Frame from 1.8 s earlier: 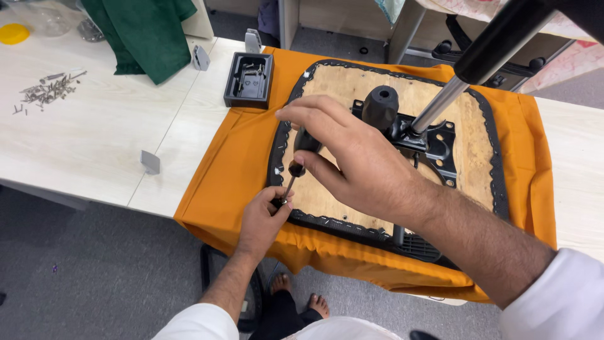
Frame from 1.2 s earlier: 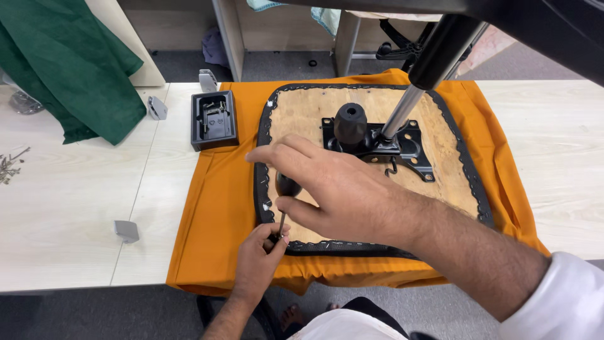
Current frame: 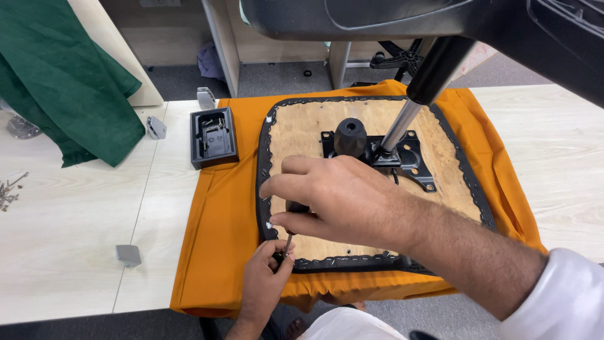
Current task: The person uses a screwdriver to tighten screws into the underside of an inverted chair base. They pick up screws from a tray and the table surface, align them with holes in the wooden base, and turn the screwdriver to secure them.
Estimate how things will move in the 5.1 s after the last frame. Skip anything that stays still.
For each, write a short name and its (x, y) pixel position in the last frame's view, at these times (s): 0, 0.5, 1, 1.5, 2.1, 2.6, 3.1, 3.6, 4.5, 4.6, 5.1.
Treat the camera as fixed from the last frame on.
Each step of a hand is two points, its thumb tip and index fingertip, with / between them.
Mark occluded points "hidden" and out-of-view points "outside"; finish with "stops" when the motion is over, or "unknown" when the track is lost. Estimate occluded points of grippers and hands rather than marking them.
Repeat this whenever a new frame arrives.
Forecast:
black-handled screwdriver: (295, 210) (289, 204) (288, 204) (282, 208) (282, 214) (286, 228) (287, 224) (285, 225) (279, 224) (286, 224) (289, 208)
right hand: (282, 222)/(268, 193) (274, 216)/(252, 178) (277, 215)/(252, 177) (273, 219)/(246, 181) (271, 233)/(244, 181) (275, 225)/(251, 181) (277, 222)/(248, 180) (274, 221)/(255, 183) (268, 225)/(234, 182) (270, 223)/(246, 173) (275, 219)/(251, 179)

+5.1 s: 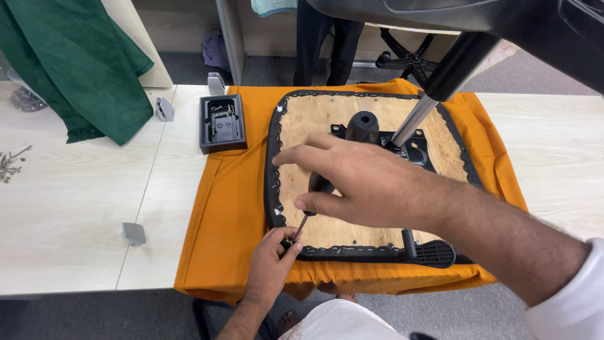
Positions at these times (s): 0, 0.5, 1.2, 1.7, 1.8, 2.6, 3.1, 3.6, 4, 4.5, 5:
black-handled screwdriver: (314, 193) (314, 202) (312, 200) (307, 205) (309, 197) (312, 212) (309, 208) (308, 211) (306, 204) (312, 198) (312, 204)
right hand: (301, 202)/(279, 163) (304, 204)/(286, 169) (308, 205)/(283, 165) (305, 207)/(275, 168) (302, 206)/(276, 168) (305, 207)/(279, 150) (297, 201)/(273, 155) (300, 203)/(279, 158) (300, 206)/(263, 164) (307, 205)/(279, 171) (305, 199)/(291, 164)

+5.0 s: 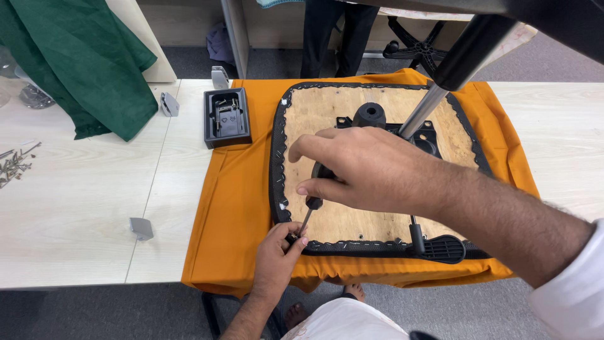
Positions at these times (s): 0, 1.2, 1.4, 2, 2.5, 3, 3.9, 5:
black-handled screwdriver: (316, 198) (315, 199) (311, 194) (314, 192) (318, 190) (312, 190) (298, 196) (303, 201)
right hand: (309, 193)/(295, 157) (304, 195)/(287, 157) (302, 199)/(275, 166) (314, 193)/(290, 160) (317, 192)/(300, 162) (312, 190)/(294, 161) (301, 196)/(261, 170) (296, 195)/(282, 152)

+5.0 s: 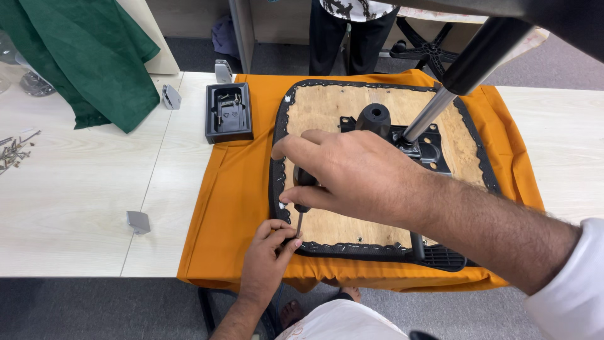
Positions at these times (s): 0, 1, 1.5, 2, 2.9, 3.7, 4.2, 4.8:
black-handled screwdriver: (303, 202) (322, 186) (314, 196) (287, 212) (295, 206) (300, 207) (300, 207) (293, 209)
left hand: (301, 243)/(300, 235) (288, 239)/(293, 232) (292, 240)/(294, 233) stops
right hand: (297, 195)/(284, 151) (325, 170)/(320, 124) (310, 190)/(298, 140) (290, 221)/(261, 179) (302, 215)/(296, 174) (309, 211)/(313, 186) (302, 214)/(292, 186) (288, 221)/(279, 200)

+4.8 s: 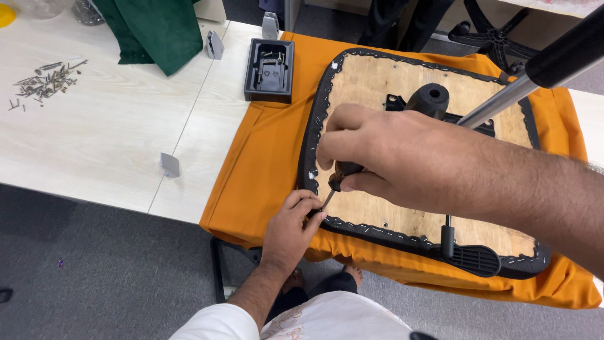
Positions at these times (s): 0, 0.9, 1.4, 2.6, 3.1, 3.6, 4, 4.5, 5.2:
black-handled screwdriver: (340, 178) (373, 164) (562, 165) (529, 187) (523, 195) (502, 196) (496, 193) (509, 209) (483, 201)
silver screw: hidden hidden (412, 159) (387, 206) (383, 214) (383, 216) stops
left hand: (323, 215)/(320, 206) (322, 210)/(322, 203) (368, 164)/(373, 149) (387, 204)/(389, 195) (386, 216)/(388, 210) (389, 221)/(393, 213) (391, 226)/(392, 218) stops
right hand: (333, 190)/(325, 167) (379, 155)/(387, 138) (584, 143)/(600, 136) (557, 176)/(574, 167) (550, 188)/(566, 179) (532, 197)/(548, 184) (534, 209)/(540, 180) (555, 217)/(563, 190) (521, 212)/(526, 183)

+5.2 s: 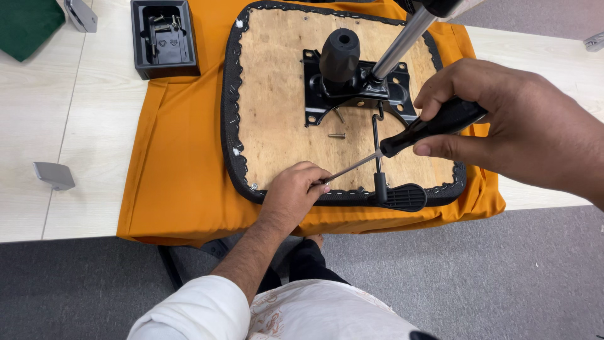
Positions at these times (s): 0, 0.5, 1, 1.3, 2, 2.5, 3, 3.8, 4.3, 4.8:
black-handled screwdriver: (401, 142) (397, 139) (383, 141) (367, 138) (379, 137) (379, 143) (386, 143) (380, 146) stops
right hand: (434, 146)/(434, 116) (430, 139)/(433, 106) (414, 146)/(410, 113) (383, 150)/(374, 111) (376, 133)/(380, 95) (381, 147)/(375, 97) (390, 147)/(378, 98) (386, 150)/(372, 99) (383, 151)/(370, 95) (386, 152)/(366, 91)

